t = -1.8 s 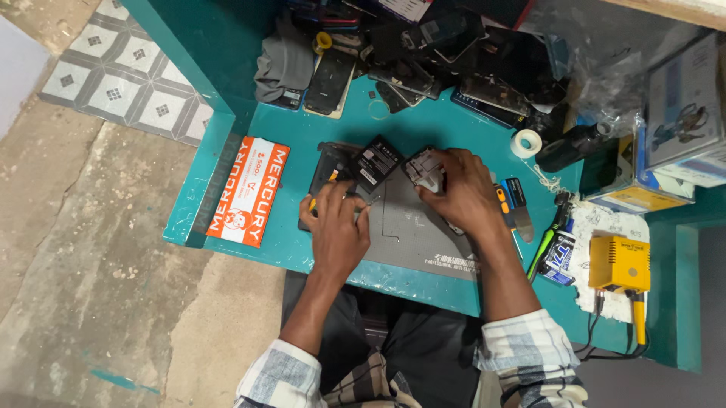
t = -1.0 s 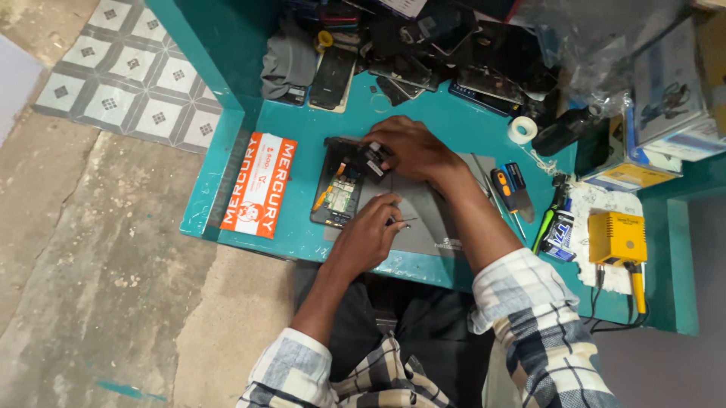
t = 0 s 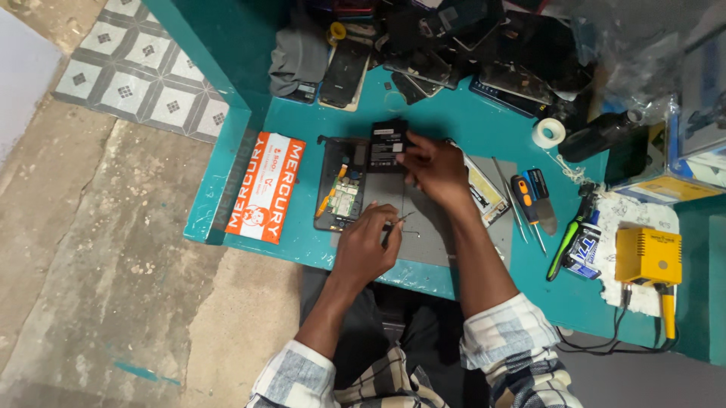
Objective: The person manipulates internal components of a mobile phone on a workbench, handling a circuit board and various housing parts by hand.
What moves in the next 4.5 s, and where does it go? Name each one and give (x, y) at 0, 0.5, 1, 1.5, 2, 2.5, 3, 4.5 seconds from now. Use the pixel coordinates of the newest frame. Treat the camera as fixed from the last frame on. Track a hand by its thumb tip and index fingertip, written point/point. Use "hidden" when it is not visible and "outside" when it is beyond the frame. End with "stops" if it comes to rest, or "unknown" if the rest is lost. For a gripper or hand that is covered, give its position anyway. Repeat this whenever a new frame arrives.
small green circuit board: (399, 219) (400, 218) (400, 217) (402, 214) (399, 216) (402, 215) (408, 195) (393, 202)
dark glass bottle: (594, 137) (594, 137) (594, 137) (594, 137) (594, 137) (594, 137) (594, 131) (447, 180)
left hand: (399, 225)/(391, 219) (396, 225)/(391, 225) (396, 223)/(393, 219) (394, 222)/(399, 210) (396, 223)/(395, 214) (398, 223)/(397, 214) (403, 205)/(404, 195) (386, 207)/(389, 198)
right hand: (402, 161)/(411, 136) (395, 164)/(396, 148) (398, 163)/(399, 149) (400, 161)/(400, 147) (400, 159)/(403, 147) (425, 142)/(429, 133) (563, 134)/(622, 129) (447, 195)/(440, 153)

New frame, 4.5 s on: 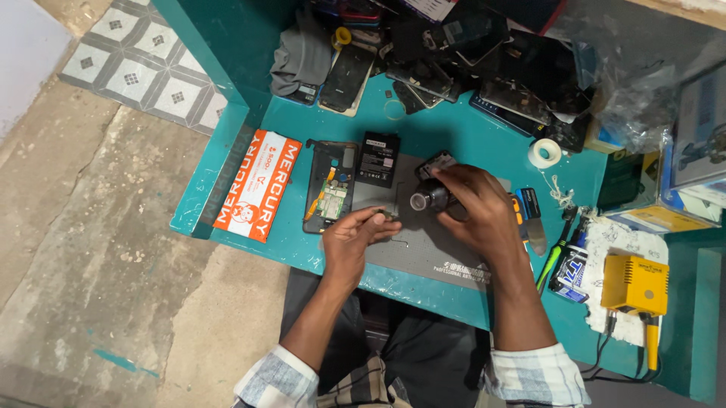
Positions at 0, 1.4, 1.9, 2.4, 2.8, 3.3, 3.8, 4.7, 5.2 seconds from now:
right hand: (442, 211)/(438, 169) (450, 205)/(428, 177) (448, 206)/(427, 178) (448, 204)/(427, 180) (448, 203)/(427, 179) (449, 202)/(429, 177) (456, 202)/(434, 174) (456, 202)/(433, 172) (450, 204)/(424, 177)

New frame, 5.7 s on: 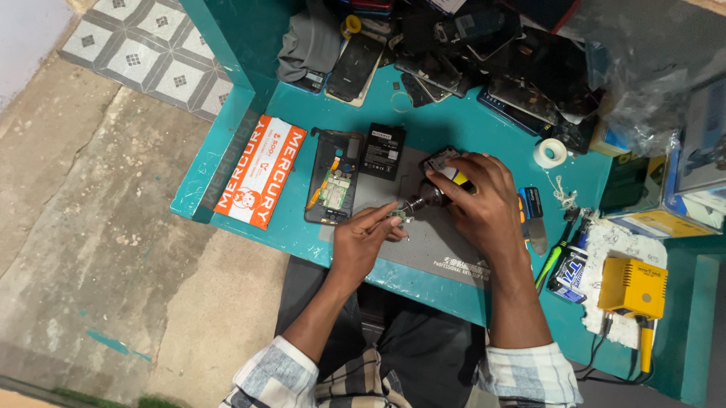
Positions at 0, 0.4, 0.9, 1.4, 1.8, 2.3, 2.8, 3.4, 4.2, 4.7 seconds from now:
dark glass bottle: (442, 187) (443, 187) (444, 187) (476, 179) (529, 145) (525, 139) (521, 144) stops
green and black toothbrush: (554, 252) (554, 252) (554, 252) (554, 252) (554, 252) (554, 252) (558, 264) (577, 265) (647, 243) (456, 250)
right hand: (454, 199)/(431, 173) (452, 198)/(430, 174) (451, 200)/(429, 175) (465, 185)/(477, 144) (495, 152)/(546, 132) (486, 163)/(562, 126) (571, 233)/(580, 237) (599, 239)/(608, 241) (632, 250)/(648, 237) (443, 247)/(446, 227)

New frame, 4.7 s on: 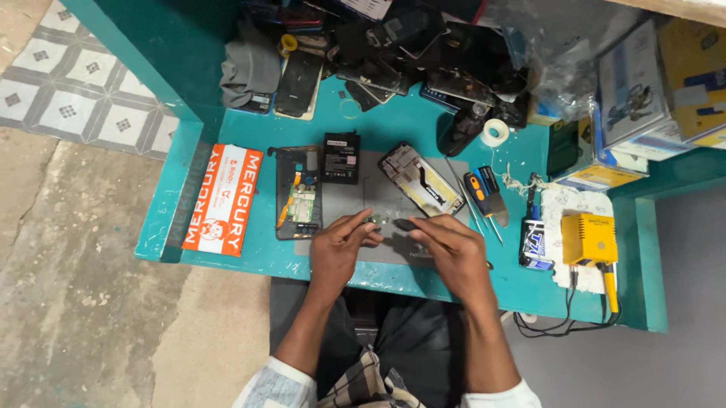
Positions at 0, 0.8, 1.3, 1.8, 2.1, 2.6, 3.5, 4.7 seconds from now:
green and black toothbrush: (425, 236) (438, 220) (439, 221) (439, 224) (434, 229) (431, 229) (389, 222) (423, 238)
right hand: (414, 236)/(413, 218) (400, 217)/(401, 207) (391, 222)/(391, 214) (392, 218)/(392, 212) (389, 222)/(388, 215) (391, 219)/(392, 211) (393, 214)/(389, 215) (399, 213)/(403, 201)

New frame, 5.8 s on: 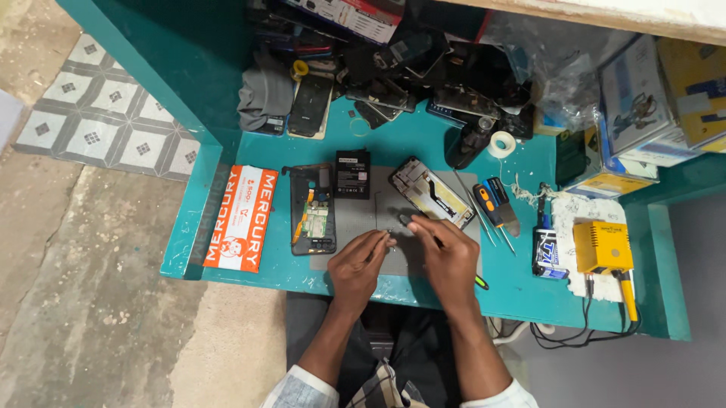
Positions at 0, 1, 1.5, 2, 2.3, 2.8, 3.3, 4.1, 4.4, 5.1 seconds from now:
green and black toothbrush: (440, 246) (439, 249) (441, 253) (456, 242) (456, 235) (443, 239) (453, 238) (445, 239) (451, 241) (459, 237)
right hand: (412, 227)/(415, 215) (411, 234)/(408, 221) (407, 238)/(407, 225) (422, 229)/(423, 221) (418, 225)/(424, 221) (407, 232)/(412, 228) (420, 224)/(425, 222) (412, 228)/(415, 224) (420, 228)/(424, 227) (427, 221)/(435, 218)

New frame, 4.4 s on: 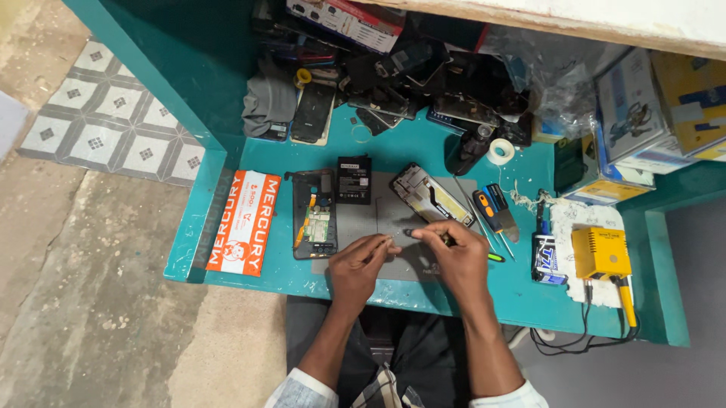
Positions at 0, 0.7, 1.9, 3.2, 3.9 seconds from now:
small green circuit board: (392, 240) (393, 233) (386, 226) (399, 238) (400, 239)
dark glass bottle: (471, 150) (471, 150) (477, 145) (443, 222) (444, 222)
left hand: (386, 244)/(390, 235) (387, 241)/(391, 234) (375, 229)/(387, 223) (392, 243)/(398, 235) (393, 245)/(399, 235)
right hand: (420, 231)/(423, 229) (427, 224)/(434, 220) (451, 157)/(486, 124) (456, 241)/(438, 210) (458, 241)/(436, 211)

